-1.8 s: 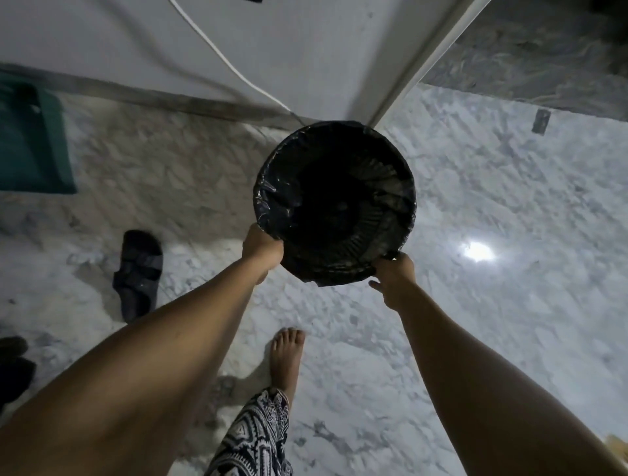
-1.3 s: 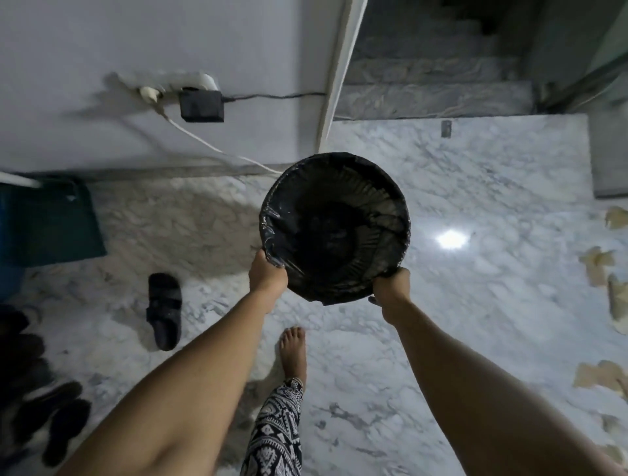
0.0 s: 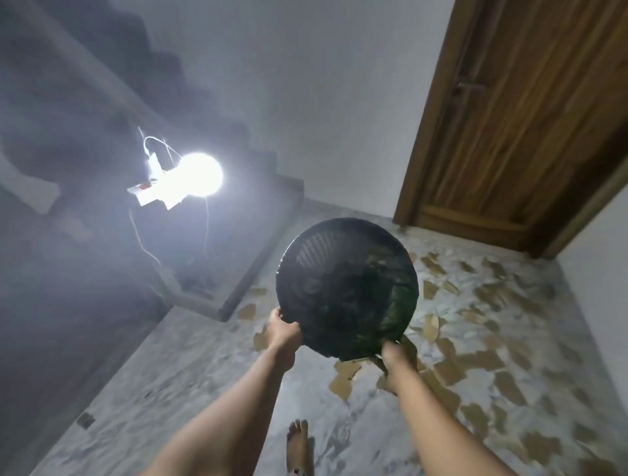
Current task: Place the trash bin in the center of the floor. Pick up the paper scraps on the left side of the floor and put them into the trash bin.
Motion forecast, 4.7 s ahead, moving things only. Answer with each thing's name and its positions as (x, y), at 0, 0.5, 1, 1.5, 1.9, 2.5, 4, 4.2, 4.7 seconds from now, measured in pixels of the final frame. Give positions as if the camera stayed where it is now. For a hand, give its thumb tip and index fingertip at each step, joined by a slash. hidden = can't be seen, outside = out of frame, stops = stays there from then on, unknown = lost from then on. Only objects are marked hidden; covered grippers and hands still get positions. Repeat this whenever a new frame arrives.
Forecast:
black mesh trash bin with liner: (347, 289) (369, 217) (367, 251) (369, 273) (368, 288) stops
bunch of brown cardboard scraps: (341, 386) (341, 386) (341, 386) (341, 386) (341, 386) (352, 375) (355, 372) (374, 357) (362, 358)
bunch of brown and white cardboard scraps: (348, 368) (348, 368) (348, 368) (348, 368) (348, 368) (367, 345) (385, 387) (409, 393) (404, 385)
left hand: (304, 324)/(293, 308) (337, 238)/(339, 232) (346, 267)/(349, 266) (352, 269)/(354, 269) (359, 326)/(355, 320) (344, 380)/(351, 368) (368, 366)/(374, 350) (371, 361)/(374, 342) (365, 350)/(365, 338)
right hand: (377, 337)/(381, 330) (387, 251)/(392, 251) (384, 271)/(386, 268) (387, 274)/(390, 276) (366, 314)/(368, 314) (362, 345)/(369, 342) (378, 375)/(388, 373) (395, 378)/(409, 380) (393, 369)/(405, 368)

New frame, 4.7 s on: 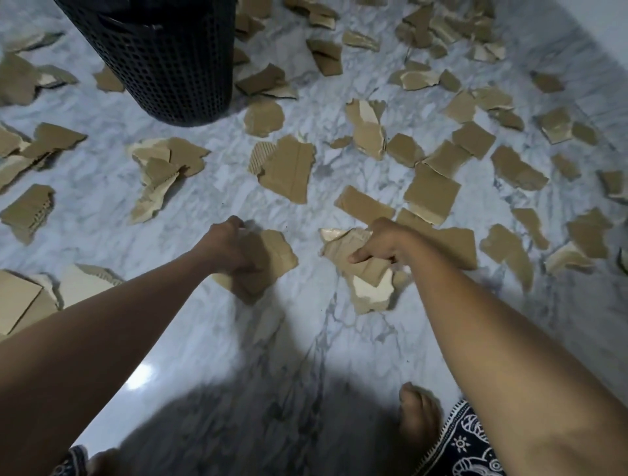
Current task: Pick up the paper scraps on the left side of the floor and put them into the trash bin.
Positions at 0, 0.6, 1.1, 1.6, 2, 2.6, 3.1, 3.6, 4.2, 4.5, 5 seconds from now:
bunch of brown cardboard scraps: (260, 263) (254, 253) (215, 238) (247, 218) (320, 239) (303, 265) (248, 282) (248, 256) (182, 245) (188, 240) (193, 242)
bunch of brown and white cardboard scraps: (363, 268) (325, 266) (291, 269) (316, 248) (370, 242) (351, 183) (280, 190) (303, 191) (256, 217) (264, 223) (261, 226)
left hand: (257, 254)/(243, 225) (248, 254)/(243, 229) (193, 230)/(193, 217) (231, 217)/(226, 199) (304, 232)/(321, 196) (292, 259)/(302, 230) (226, 285)/(230, 246) (236, 264)/(243, 246) (172, 244)/(162, 214) (175, 247)/(172, 225) (180, 245)/(180, 229)
right hand: (347, 261)/(366, 241) (305, 272)/(316, 249) (283, 282)/(280, 251) (301, 255)/(297, 205) (349, 232)/(370, 206) (338, 170)/(349, 178) (268, 179)/(302, 168) (289, 186)/(301, 176) (238, 226)/(234, 180) (248, 230)/(250, 181) (244, 236)/(249, 194)

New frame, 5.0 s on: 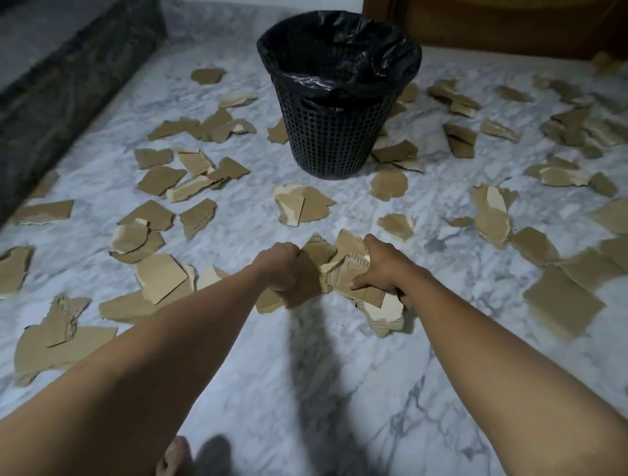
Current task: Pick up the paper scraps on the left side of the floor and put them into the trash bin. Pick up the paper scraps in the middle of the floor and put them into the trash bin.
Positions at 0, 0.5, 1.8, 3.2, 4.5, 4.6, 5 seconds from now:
bunch of brown cardboard scraps: (299, 276) outside hidden hidden hidden hidden hidden
bunch of brown and white cardboard scraps: (365, 281) outside hidden hidden hidden hidden hidden
bunch of long brown cardboard scraps: (149, 292) (149, 292) (159, 284) (120, 357) (25, 331) (37, 343) (50, 342)
bunch of scraps with white cardboard piece: (211, 278) (211, 278) (211, 278) (139, 290) (193, 261) (178, 267) (184, 264)
left hand: (292, 276)/(295, 261) outside (158, 286)/(138, 274) (182, 334)/(182, 337) (86, 316)/(89, 317) (76, 345)/(74, 346) (77, 330)/(80, 328)
right hand: (349, 286)/(363, 249) outside (219, 255)/(238, 252) (158, 269)/(174, 279) (200, 254)/(208, 251) (190, 259)/(195, 256) (196, 262)/(200, 255)

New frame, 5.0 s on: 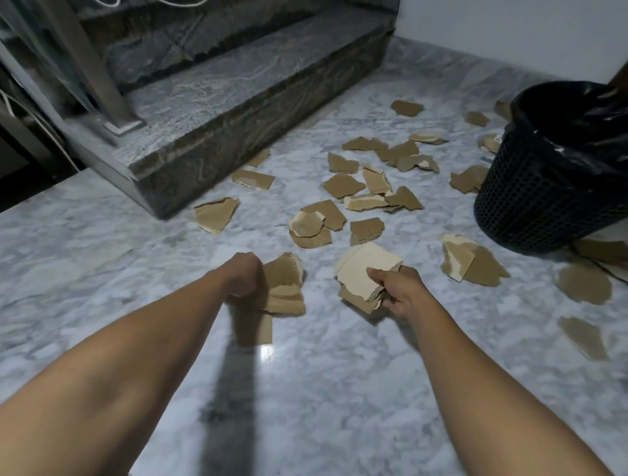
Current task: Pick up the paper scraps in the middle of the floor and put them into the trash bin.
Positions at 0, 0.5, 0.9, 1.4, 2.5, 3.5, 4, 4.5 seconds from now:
bunch of long brown cardboard scraps: (267, 294) (288, 317) (285, 331) (307, 274) (317, 262) (252, 256) (225, 227) (244, 220)
bunch of scraps with white cardboard piece: (366, 276) (357, 251) (352, 278) (376, 294) (358, 300) (354, 264) (291, 303) (314, 237)
left hand: (251, 283)/(251, 282) (272, 294)/(272, 289) (266, 308)/(276, 296) (307, 286)/(305, 281) (299, 272)/(302, 232) (265, 262)/(256, 255) (232, 225)/(218, 219) (247, 233)/(225, 215)
right hand: (365, 275)/(369, 270) (360, 244)/(367, 222) (349, 271)/(361, 246) (367, 287)/(389, 271) (353, 289)/(376, 282) (353, 258)/(368, 256) (286, 294)/(299, 269) (310, 232)/(329, 212)

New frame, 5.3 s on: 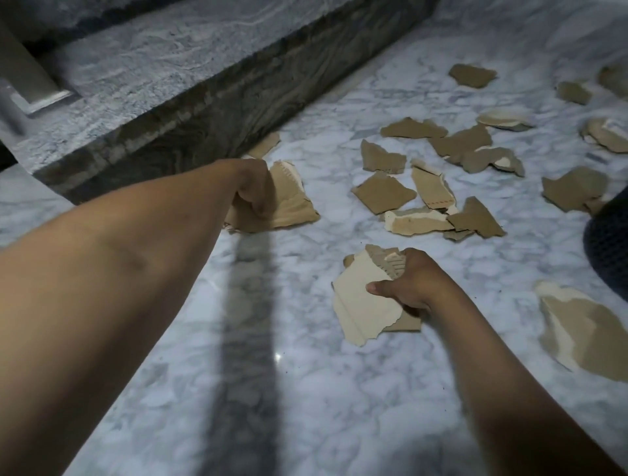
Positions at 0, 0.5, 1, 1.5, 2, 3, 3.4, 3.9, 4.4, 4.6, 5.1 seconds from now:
bunch of long brown cardboard scraps: (277, 201) (279, 193) (287, 186) (308, 287) (312, 322) (337, 322) (382, 338) (488, 311) (495, 265) (505, 252) (512, 268)
bunch of scraps with white cardboard piece: (371, 294) (371, 296) (366, 296) (372, 380) (411, 444) (524, 328) (560, 338) (610, 373) (609, 386) outside outside
left hand: (264, 217)/(256, 186) (264, 206)/(257, 180) (273, 193)/(273, 173) (305, 283)/(316, 261) (307, 331)/(313, 305) (331, 326)/(348, 288) (383, 351)/(371, 317) (496, 318)/(468, 282) (484, 267)/(485, 230) (502, 246)/(485, 218) (504, 253)/(509, 249)
right hand: (365, 283)/(396, 257) (369, 285)/(398, 256) (360, 283)/(391, 255) (367, 370)/(411, 330) (410, 436)/(450, 383) (534, 319)/(564, 297) (569, 326)/(594, 307) (608, 363)/outside (610, 380)/outside outside outside

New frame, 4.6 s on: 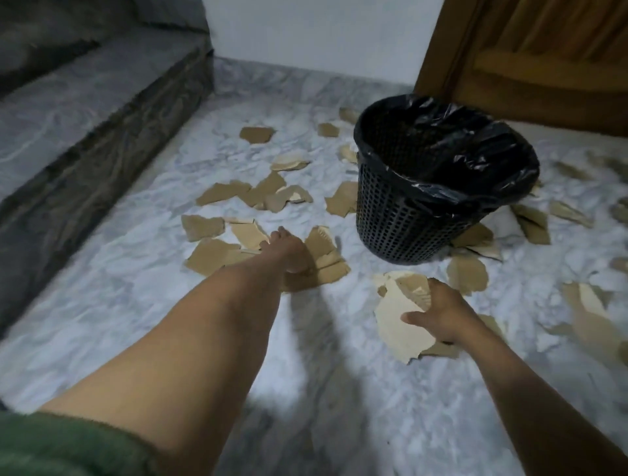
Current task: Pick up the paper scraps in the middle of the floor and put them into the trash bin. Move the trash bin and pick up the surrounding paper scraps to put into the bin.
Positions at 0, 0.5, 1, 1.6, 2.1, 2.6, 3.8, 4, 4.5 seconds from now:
black mesh trash bin with liner: (437, 179) (437, 179) (437, 179) (424, 184) (406, 75) outside (196, 106) stops
bunch of long brown cardboard scraps: (312, 263) (315, 274) (301, 68) hidden hidden hidden hidden hidden hidden
bunch of scraps with white cardboard piece: (407, 316) (385, 286) (523, 48) hidden hidden hidden hidden hidden hidden
bunch of small brown cardboard scraps: (202, 227) (202, 227) (202, 227) (202, 227) (202, 227) (202, 227) (208, 227) (209, 225) (217, 241)
bunch of narrow tan cardboard scraps: (249, 234) (249, 234) (249, 234) (249, 234) (249, 234) (249, 234) (249, 234) (250, 230) (272, 211)
left hand: (305, 261)/(292, 244) (304, 268)/(311, 261) (316, 67)/(305, 73) (426, 139)/(411, 136) (329, 69)/(329, 77) (154, 31)/(132, 4) (220, 220)/(205, 213) (210, 211)/(204, 199) (210, 230)/(212, 207)
right hand: (399, 316)/(418, 286) (378, 288)/(391, 256) (524, 47)/outside (495, 160)/(534, 146) (455, 109)/(450, 108) (276, 16)/(265, 21) (246, 208)/(249, 203) (260, 232)/(260, 219) (269, 213)/(273, 218)

